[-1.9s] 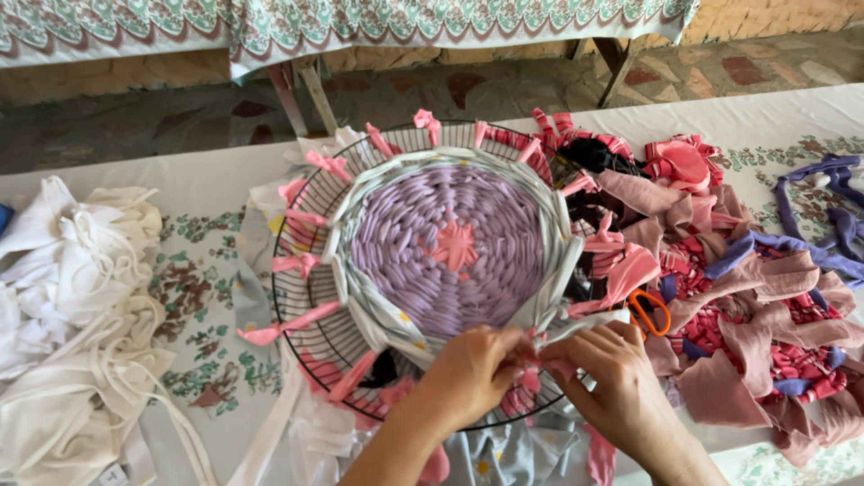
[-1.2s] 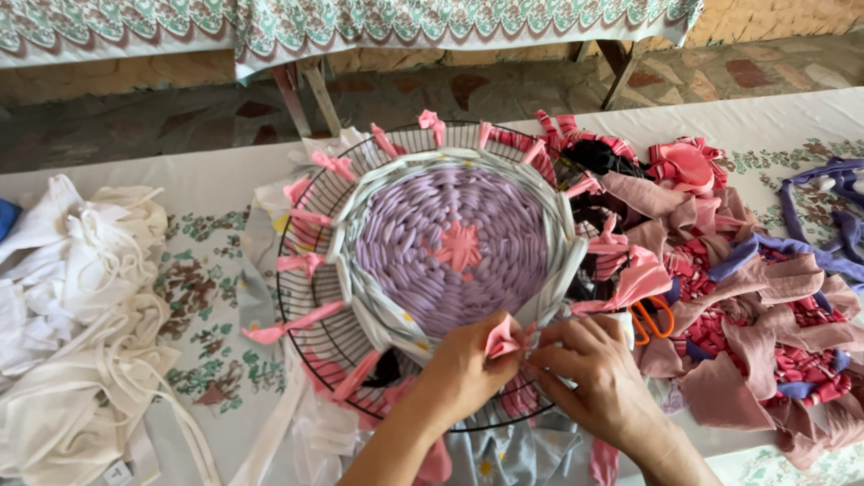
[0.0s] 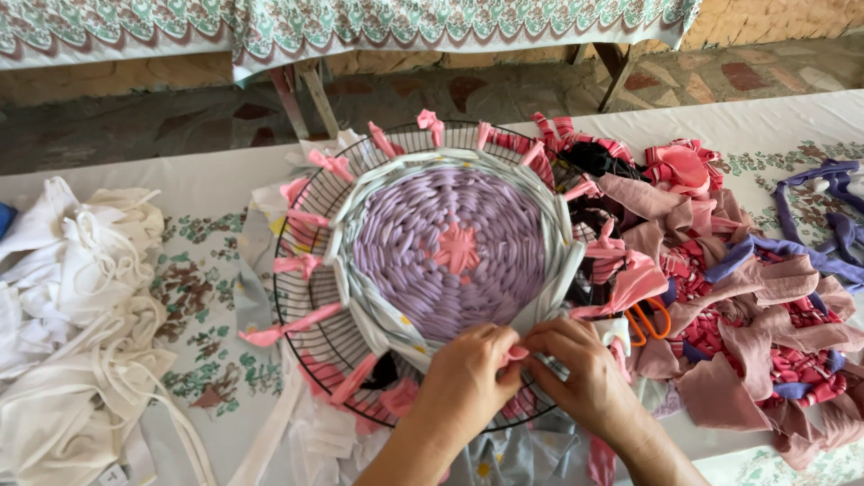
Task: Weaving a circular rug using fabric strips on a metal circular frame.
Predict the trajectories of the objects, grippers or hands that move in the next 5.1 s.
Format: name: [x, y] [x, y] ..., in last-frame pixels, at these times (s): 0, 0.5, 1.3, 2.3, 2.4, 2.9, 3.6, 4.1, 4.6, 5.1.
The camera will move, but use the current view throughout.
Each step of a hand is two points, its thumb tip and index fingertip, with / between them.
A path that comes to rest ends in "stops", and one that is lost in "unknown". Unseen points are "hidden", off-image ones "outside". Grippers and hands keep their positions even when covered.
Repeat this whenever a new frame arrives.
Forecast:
short knotted pink fabric strip: [517, 352] [513, 351] [508, 348] [519, 355] [519, 358] [515, 355] [501, 350] [545, 323] [552, 346] [557, 334]
left hand: [512, 371]/[514, 360] [515, 358]/[514, 345] [517, 358]/[507, 351] [505, 356]/[501, 353] [501, 352]/[497, 350] [515, 361]/[498, 354] [409, 399]/[402, 402] [482, 451]/[474, 440] [493, 451]/[490, 438] [484, 451]/[484, 441]
right hand: [531, 370]/[525, 351] [530, 364]/[524, 347] [530, 360]/[527, 346] [532, 375]/[534, 367] [535, 377]/[537, 369] [535, 383]/[539, 368] [503, 361]/[499, 339] [640, 311]/[634, 295] [576, 358]/[562, 344] [553, 355]/[554, 340]

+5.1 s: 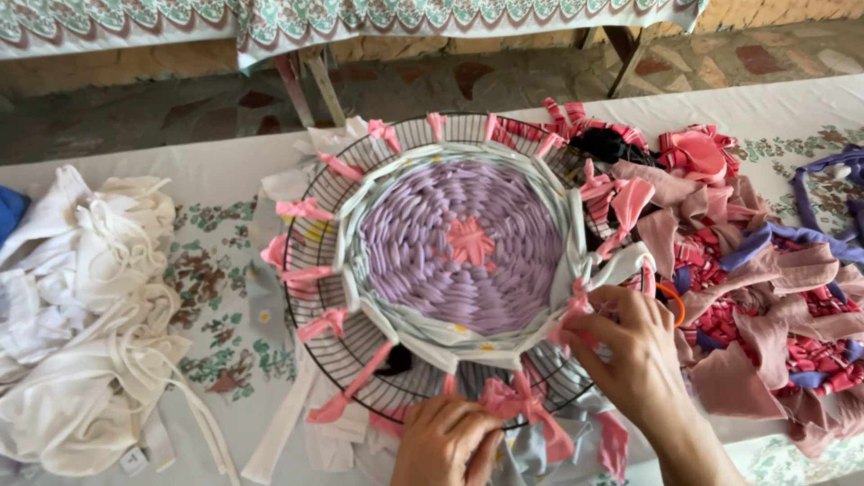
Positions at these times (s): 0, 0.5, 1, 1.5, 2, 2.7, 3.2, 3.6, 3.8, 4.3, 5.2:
long pink fabric strip: [529, 408] [528, 401] [513, 396] [507, 402] [505, 403] [511, 406] [532, 410] [535, 406] [529, 398] [509, 351] [516, 381]
left hand: [497, 435]/[498, 426] [527, 411]/[517, 405] [508, 423]/[507, 412] [497, 423]/[491, 421] [490, 426]/[483, 416] [490, 418]/[479, 415] [504, 451]/[504, 451] [509, 394]/[509, 398] [507, 385]/[498, 392] [470, 328]/[471, 323] [497, 389]/[505, 333]
right hand: [567, 341]/[568, 326] [538, 416]/[535, 399] [533, 413]/[536, 403] [523, 420]/[523, 407] [524, 428]/[527, 412] [545, 438]/[540, 421] [594, 414]/[592, 402] [606, 392]/[576, 362] [565, 382]/[555, 365] [528, 405]/[522, 392] [517, 428]/[527, 371]

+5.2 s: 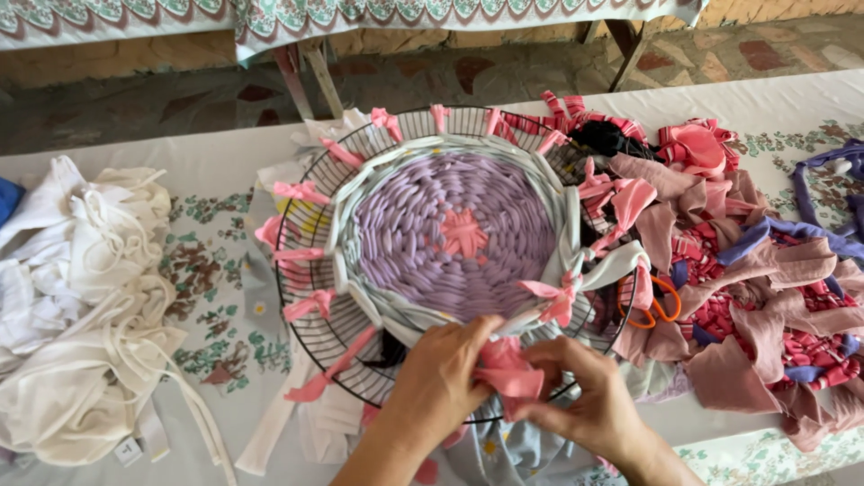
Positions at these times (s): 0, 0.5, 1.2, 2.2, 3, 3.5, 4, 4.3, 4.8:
short knotted pink fabric strip: [556, 298] [556, 298] [556, 298] [556, 298] [556, 298] [556, 298] [557, 306] [555, 335] [562, 315]
long pink fabric strip: [509, 373] [502, 418] [437, 327] [539, 426] [539, 352] [562, 372] [581, 398] [560, 399] [559, 398]
left hand: [490, 381]/[499, 324] [500, 382]/[502, 371] [481, 367]/[482, 360] [533, 405]/[550, 375] [531, 441]/[543, 402] [542, 391]/[542, 328] [553, 388]/[548, 386] [539, 362]/[505, 289] [524, 332]/[522, 326]
right hand: [509, 420]/[520, 363] outside [508, 351]/[495, 319] [579, 325]/[570, 312] [536, 361]/[526, 350] [551, 390]/[551, 374] [536, 320]/[536, 285] [549, 326]/[536, 322] [555, 435]/[550, 368]

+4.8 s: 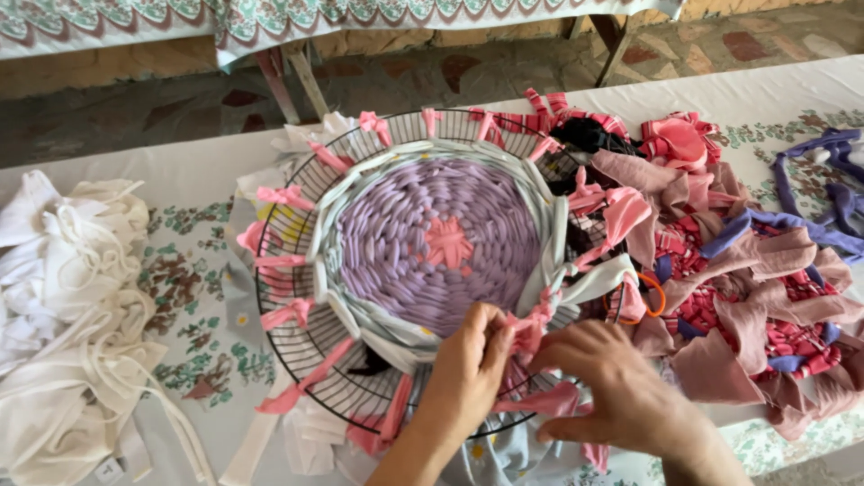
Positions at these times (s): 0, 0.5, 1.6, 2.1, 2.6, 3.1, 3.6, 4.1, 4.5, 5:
short knotted pink fabric strip: [529, 328] [526, 332] [525, 306] [540, 338] [532, 318] [538, 318] [533, 324] [538, 327] stops
long pink fabric strip: [544, 401] [516, 375] [517, 328] [491, 299] [513, 352] [526, 350] [542, 351] [528, 347] [521, 343] [521, 353]
left hand: [508, 336]/[506, 330] [515, 340]/[509, 336] [514, 374]/[521, 352] [518, 350]/[505, 340] [514, 338]/[506, 340] [495, 344]/[501, 302] [493, 347]/[498, 336] [484, 351]/[493, 343] [495, 359]/[500, 343] [507, 360]/[505, 366]
right hand: [542, 438]/[535, 371] [545, 378]/[545, 367] [530, 289]/[515, 283] [546, 334]/[540, 324] [518, 367]/[534, 355] [549, 354]/[536, 338] [535, 366]/[541, 344] [563, 370]/[558, 361] [565, 377]/[541, 340] [552, 367]/[530, 352]

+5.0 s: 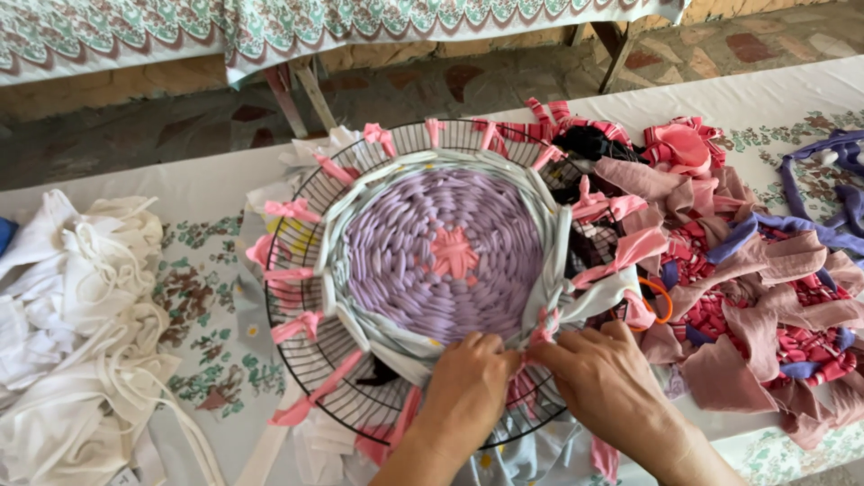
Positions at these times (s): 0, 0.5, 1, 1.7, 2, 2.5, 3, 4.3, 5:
short knotted pink fabric strip: [543, 331] [547, 329] [546, 340] [560, 358] [556, 358] [540, 355] [543, 339] stops
long pink fabric strip: [524, 359] [537, 363] [559, 383] [528, 374] [507, 440] [502, 442] [530, 419] [531, 421] [499, 389]
left hand: [510, 366]/[508, 372] [528, 374]/[533, 360] [517, 376]/[523, 348] [469, 381]/[484, 344] [463, 419]/[482, 411] [468, 433]/[479, 416] [477, 425]/[471, 379] [520, 429]/[528, 399] [410, 406]/[410, 383]
right hand: [556, 373]/[533, 358] [560, 364]/[540, 343] [564, 394]/[550, 379] [564, 364]/[550, 347] [562, 364]/[539, 354] [533, 362]/[522, 334] [482, 406]/[487, 397] [527, 440]/[542, 424] [616, 422]/[634, 423]

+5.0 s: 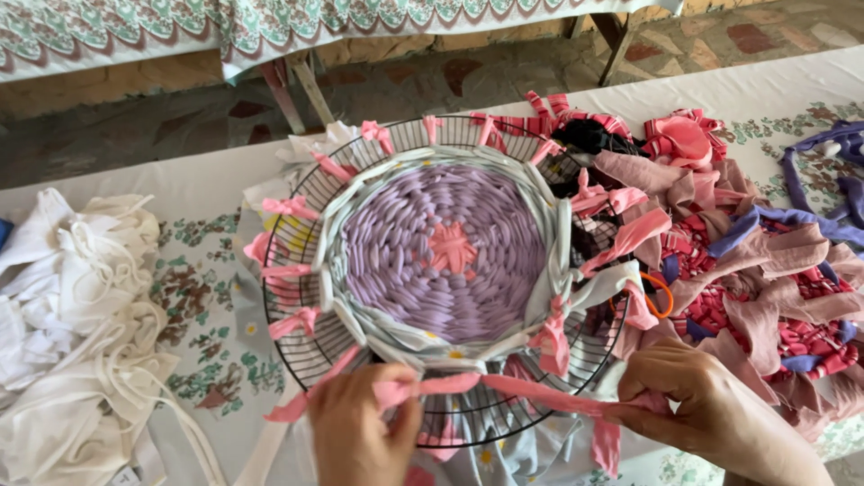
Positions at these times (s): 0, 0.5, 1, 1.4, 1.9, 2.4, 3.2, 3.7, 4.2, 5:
short knotted pink fabric strip: [551, 339] [551, 339] [559, 330] [552, 335] [550, 320] [547, 324] [551, 319] [539, 347] [545, 323] [543, 334]
long pink fabric strip: [499, 385] [464, 387] [512, 344] [472, 350] [540, 384] [542, 367] [538, 345] [532, 367] [526, 355] [539, 356]
left hand: [411, 402]/[410, 379] [564, 423]/[561, 401] [484, 354]/[500, 347] [478, 349]/[488, 340] [536, 348]/[537, 331] [541, 336]/[521, 335] [524, 339]/[517, 334] [521, 358]/[519, 351] [516, 347]/[514, 345] [504, 352]/[494, 353]
right hand: [618, 417]/[636, 417] [581, 420]/[582, 416] [578, 328]/[569, 318] [589, 364]/[590, 315] [560, 335]/[550, 327] [553, 395]/[562, 354] [572, 335]/[567, 323] [544, 347]/[522, 341] [543, 366]/[550, 344] [553, 366]/[580, 369]

